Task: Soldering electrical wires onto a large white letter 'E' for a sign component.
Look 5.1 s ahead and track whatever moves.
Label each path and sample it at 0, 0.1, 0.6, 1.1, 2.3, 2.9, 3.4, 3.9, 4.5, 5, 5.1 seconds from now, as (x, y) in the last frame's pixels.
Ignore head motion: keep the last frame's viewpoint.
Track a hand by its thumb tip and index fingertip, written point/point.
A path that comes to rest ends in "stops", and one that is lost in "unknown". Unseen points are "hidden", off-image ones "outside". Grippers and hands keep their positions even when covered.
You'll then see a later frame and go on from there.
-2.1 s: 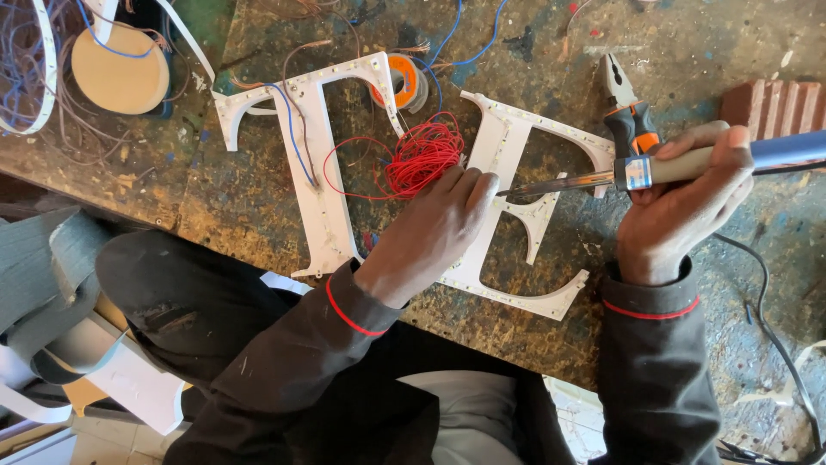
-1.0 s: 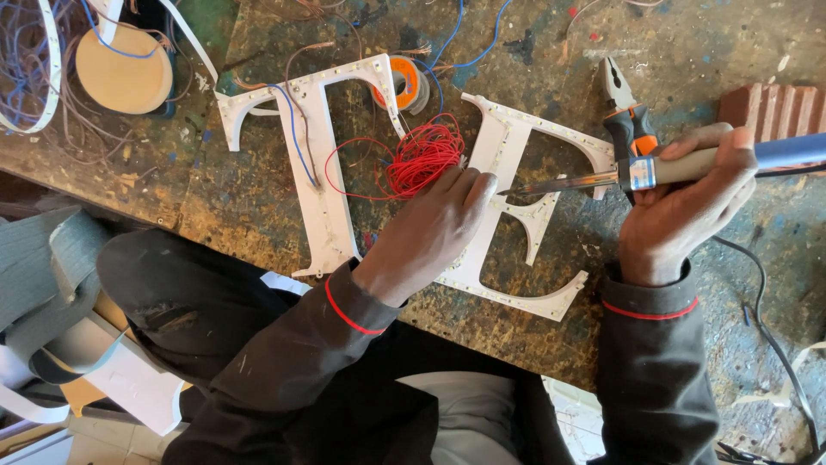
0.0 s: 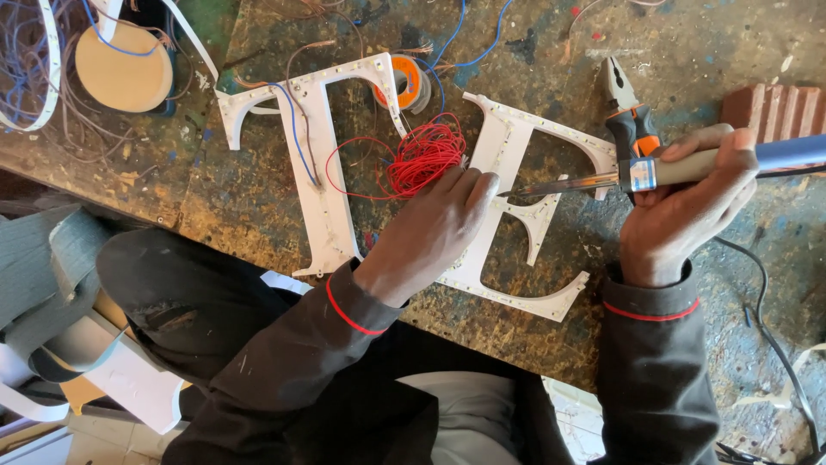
left hand: (467, 207)/(486, 188) (468, 207)/(490, 180) (468, 207)/(491, 180) (469, 208)/(491, 185) (468, 208)/(493, 178) (471, 210)/(492, 181) (472, 208)/(493, 179) (469, 206)/(491, 183) (472, 207)/(491, 182) (448, 205)/(481, 177) (433, 212)/(473, 188)
right hand: (745, 139)/(676, 167) (737, 140)/(672, 168) (721, 140)/(656, 169) (725, 138)/(657, 168) (735, 140)/(663, 169) (751, 141)/(678, 166) stops

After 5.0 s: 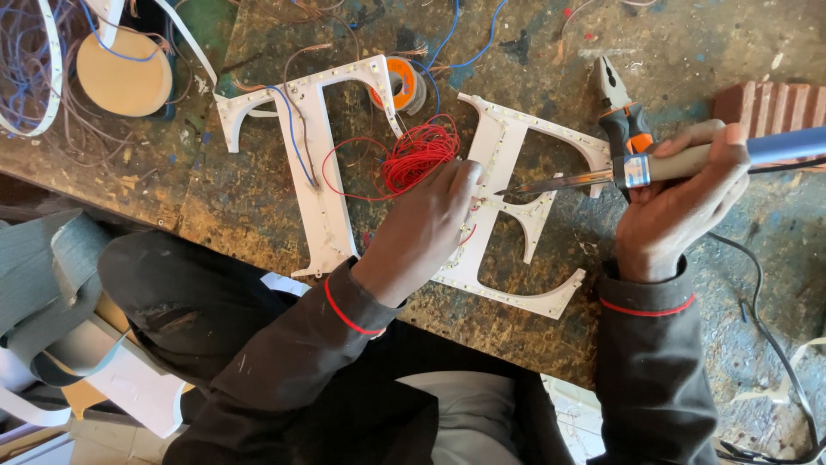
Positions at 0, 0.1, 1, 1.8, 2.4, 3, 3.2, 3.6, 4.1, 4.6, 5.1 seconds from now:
blue-handled soldering iron: (670, 167) (673, 166) (705, 157) (552, 195) (529, 208) (521, 209) (522, 207) (534, 196) (759, 157) (550, 202) (541, 204)
short piece of red wire: hidden hidden hidden hidden (483, 221) (487, 222) (491, 222) (502, 201) (496, 201) (488, 200) (492, 209)
left hand: (446, 204)/(478, 176) (431, 212)/(470, 187) (469, 236)/(461, 235) (482, 219)/(484, 222) (482, 213)/(489, 225) (480, 207)/(487, 220) (488, 221)/(492, 220) (476, 229)/(504, 192) (456, 197)/(472, 205) (471, 189)/(485, 175) (489, 198)/(498, 184)
right hand: (733, 136)/(670, 167) (735, 134)/(671, 164) (780, 137)/(693, 148) (506, 220)/(539, 218) (487, 227)/(513, 234) (492, 225)/(513, 237) (501, 217)/(510, 234) (509, 206)/(520, 227) (691, 134)/(724, 187) (502, 216)/(531, 232) (499, 216)/(525, 234)

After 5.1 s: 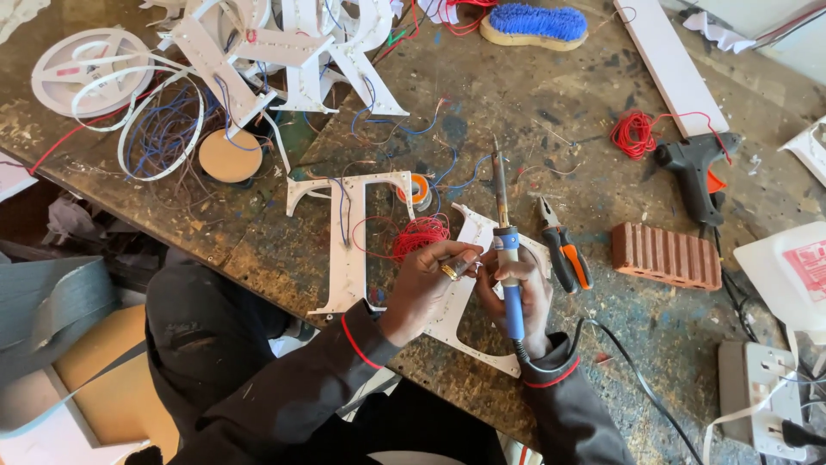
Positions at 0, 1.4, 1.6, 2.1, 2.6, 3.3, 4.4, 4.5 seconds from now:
blue-handled soldering iron: (508, 257) (599, 245) (611, 247) (606, 255) (584, 256) stops
short piece of red wire: (478, 261) (478, 276) (473, 267) (467, 268) (466, 270) stops
left hand: (476, 253)/(481, 249) (475, 267)/(472, 267) (472, 267)/(473, 254) (462, 269)/(463, 262) (462, 273)/(463, 270) (460, 274)/(460, 272) stops
right hand: (482, 266)/(499, 274) (602, 238)/(606, 237) (622, 242)/(617, 239) (615, 235)/(597, 251) (593, 236)/(579, 255) stops

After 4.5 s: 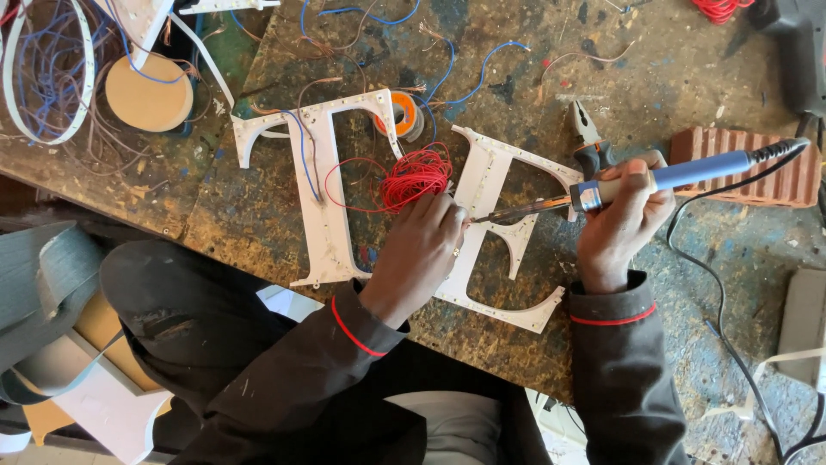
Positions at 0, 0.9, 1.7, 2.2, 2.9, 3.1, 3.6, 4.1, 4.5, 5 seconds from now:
right hand: (642, 159)/(614, 181) (642, 167)/(614, 186) (644, 167)/(617, 189) (635, 168)/(611, 187) (647, 167)/(619, 189) (648, 167)/(621, 189) (639, 165)/(612, 186) (651, 171)/(625, 191) stops

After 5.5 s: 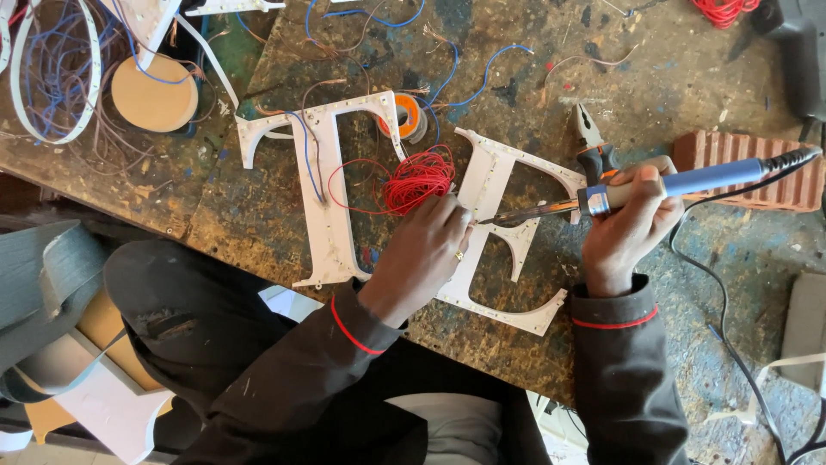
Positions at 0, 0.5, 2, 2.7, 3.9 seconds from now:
blue-handled soldering iron: (629, 192) (632, 191) (649, 190) (646, 177) (511, 201)
left hand: (466, 232)/(465, 222) (418, 237)/(450, 208) (470, 232)/(471, 220) (481, 231)/(469, 214) (475, 228)/(469, 222)
right hand: (647, 173)/(622, 194) (652, 171)/(624, 192) (681, 163)/(642, 186) (661, 168)/(627, 157) (489, 223)/(498, 222)

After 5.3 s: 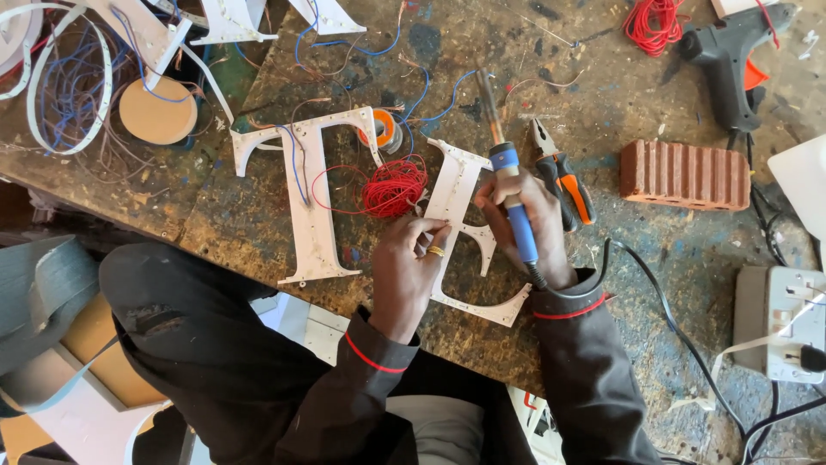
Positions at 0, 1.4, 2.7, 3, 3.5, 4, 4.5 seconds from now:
blue-handled soldering iron: (510, 185) (588, 185) (612, 183) (611, 180) (609, 182) (612, 180) (618, 184)
orange solder spool: (383, 130) (383, 130) (358, 65) (384, 117) (374, 149) (393, 157) (412, 165)
large white letter T: (308, 192) (308, 192) (284, 163) (299, 189) (301, 179) (308, 185) (308, 185)
left hand: (449, 231)/(442, 226) (436, 222)/(430, 205) (365, 77)/(363, 51) (384, 120)/(390, 106) (391, 165)/(396, 148) (423, 138)/(411, 139) (444, 213)/(440, 212)
right hand: (481, 196)/(495, 200) (596, 159)/(572, 186) (622, 165)/(595, 185) (628, 159)/(595, 184) (621, 160)/(593, 185) (628, 156)/(597, 181) (635, 159)/(603, 184)

